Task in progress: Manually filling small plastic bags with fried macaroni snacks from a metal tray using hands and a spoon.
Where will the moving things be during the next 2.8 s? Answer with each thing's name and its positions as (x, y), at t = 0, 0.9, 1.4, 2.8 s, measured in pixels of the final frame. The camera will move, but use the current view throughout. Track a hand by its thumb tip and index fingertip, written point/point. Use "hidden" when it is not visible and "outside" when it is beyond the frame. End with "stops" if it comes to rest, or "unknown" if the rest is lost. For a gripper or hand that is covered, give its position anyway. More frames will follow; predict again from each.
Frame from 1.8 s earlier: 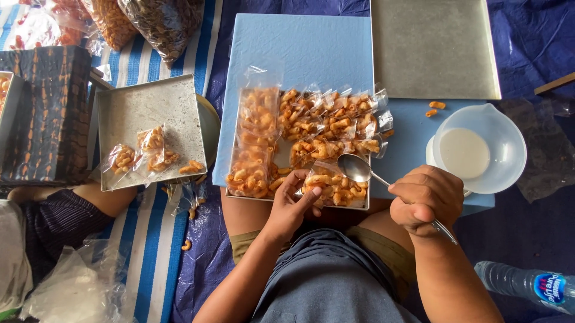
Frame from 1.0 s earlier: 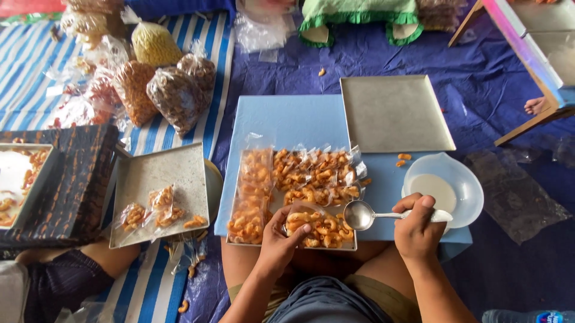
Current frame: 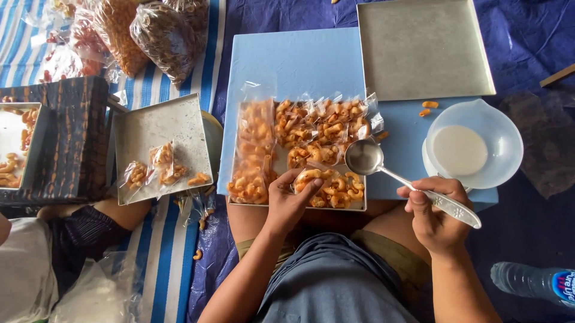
metal spoon: (402, 180) (386, 191) (412, 180) (334, 138)
small clear bag of macaroni snacks: (311, 179) (319, 179) (314, 183) (310, 163)
left hand: (320, 181)/(316, 180) (330, 181)/(329, 178) (304, 178)/(314, 173) (309, 229)/(310, 213)
right hand: (416, 192)/(420, 186) (434, 180)/(415, 189) (450, 179)/(424, 172) (313, 147)/(326, 155)

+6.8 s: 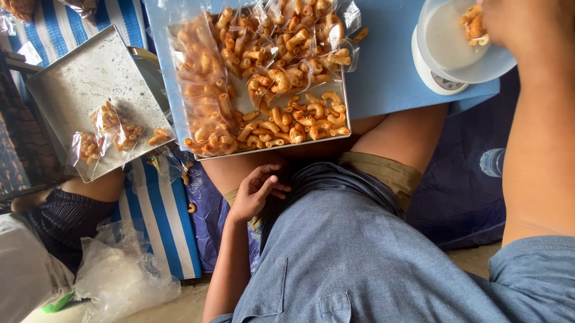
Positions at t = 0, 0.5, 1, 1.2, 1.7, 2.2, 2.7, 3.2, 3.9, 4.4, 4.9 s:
metal spoon: hidden hidden hidden hidden (242, 63) (251, 86) (247, 101) (355, 108) (361, 112) (322, 117) (373, 117)
small clear bag of macaroni snacks: hidden (500, 29) (361, 56) (269, 75) (241, 94) (249, 96) (246, 85) (254, 92) (254, 92) hidden hidden
left hand: (274, 178)/(279, 166) (273, 179)/(281, 167) (270, 179)/(281, 166) (270, 182)/(280, 168) (269, 182)/(280, 169) (271, 182)/(282, 170) (275, 182)/(283, 169) (271, 192)/(278, 180) (257, 161)/(264, 160) (272, 164)/(271, 161) (134, 194)/(147, 186)

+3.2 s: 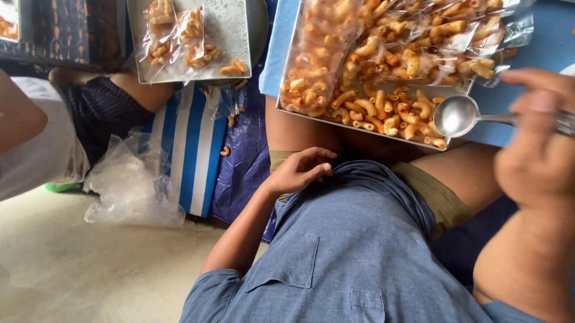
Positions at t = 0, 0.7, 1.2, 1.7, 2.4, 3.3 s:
metal spoon: (499, 118) (496, 125) (447, 114) (476, 135) (480, 132) (498, 151)
small clear bag of macaroni snacks: (203, 57) (203, 57) (203, 57) (203, 57) (200, 54) (164, 72)
left hand: (329, 166)/(336, 157) (332, 130)/(336, 132) (344, 140)/(341, 136) (197, 111)/(210, 109) (188, 76)/(196, 87) (153, 94)/(154, 84)
right hand: (545, 97)/(507, 81) (517, 153)/(501, 133) (456, 141)/(445, 123) (536, 135)/(502, 131) (537, 140)/(507, 134) (553, 157)/(522, 152)

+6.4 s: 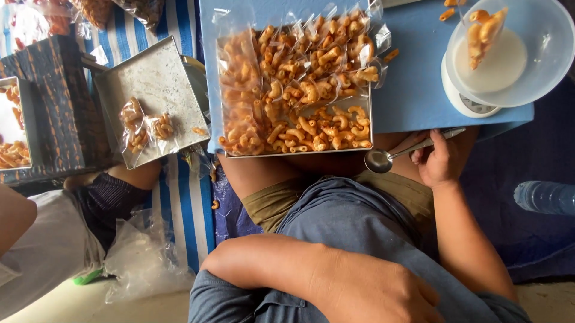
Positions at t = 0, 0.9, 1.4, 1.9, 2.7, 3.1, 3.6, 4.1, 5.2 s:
metal spoon: (411, 148) (413, 151) (415, 150) (413, 149) (412, 156) (414, 155) (417, 150) (427, 167) (370, 186)
small clear bag of macaroni snacks: (483, 34) (483, 34) (483, 34) (483, 34) (475, 37) (472, 23) (342, 219) (340, 225) (335, 177)
left hand: outside (285, 187)/(285, 203) (295, 165)/(297, 160) (306, 173)/(307, 169) (475, 37)/(444, 15) (472, 18)/outside (348, 203)/(349, 203) (323, 245)/(344, 218) (327, 193)/(323, 158)
right hand: (435, 127)/(417, 139) (440, 128)/(418, 138) (444, 127)/(421, 137) (442, 126)/(417, 137) (441, 133)/(424, 144) (443, 132)/(421, 146) (446, 128)/(425, 135) (462, 146)/(438, 159) (371, 209)/(368, 189)

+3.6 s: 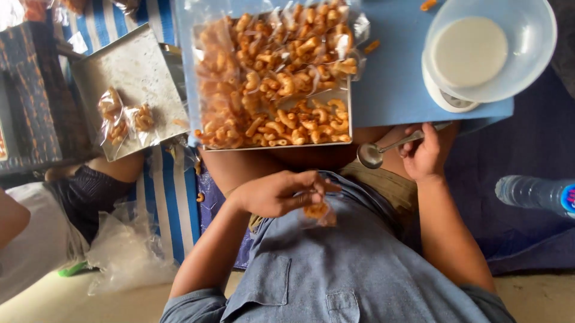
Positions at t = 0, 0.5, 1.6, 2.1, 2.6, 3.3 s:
metal spoon: (400, 143) (406, 160) (338, 180) (345, 160) (350, 167) (367, 156)
small clear bag of macaroni snacks: (317, 212) (318, 217) (314, 169) (309, 167) (318, 168) (319, 165)
left hand: (320, 196)/(322, 196) (297, 238)/(320, 211) (302, 186)/(299, 150) (302, 179)/(295, 145) (308, 177)/(303, 150) (312, 175)/(306, 156)
right hand: (429, 121)/(408, 127) (440, 140)/(417, 153) (337, 204)/(337, 184) (359, 142)/(351, 156) (360, 166)/(355, 169) (389, 140)/(376, 154)

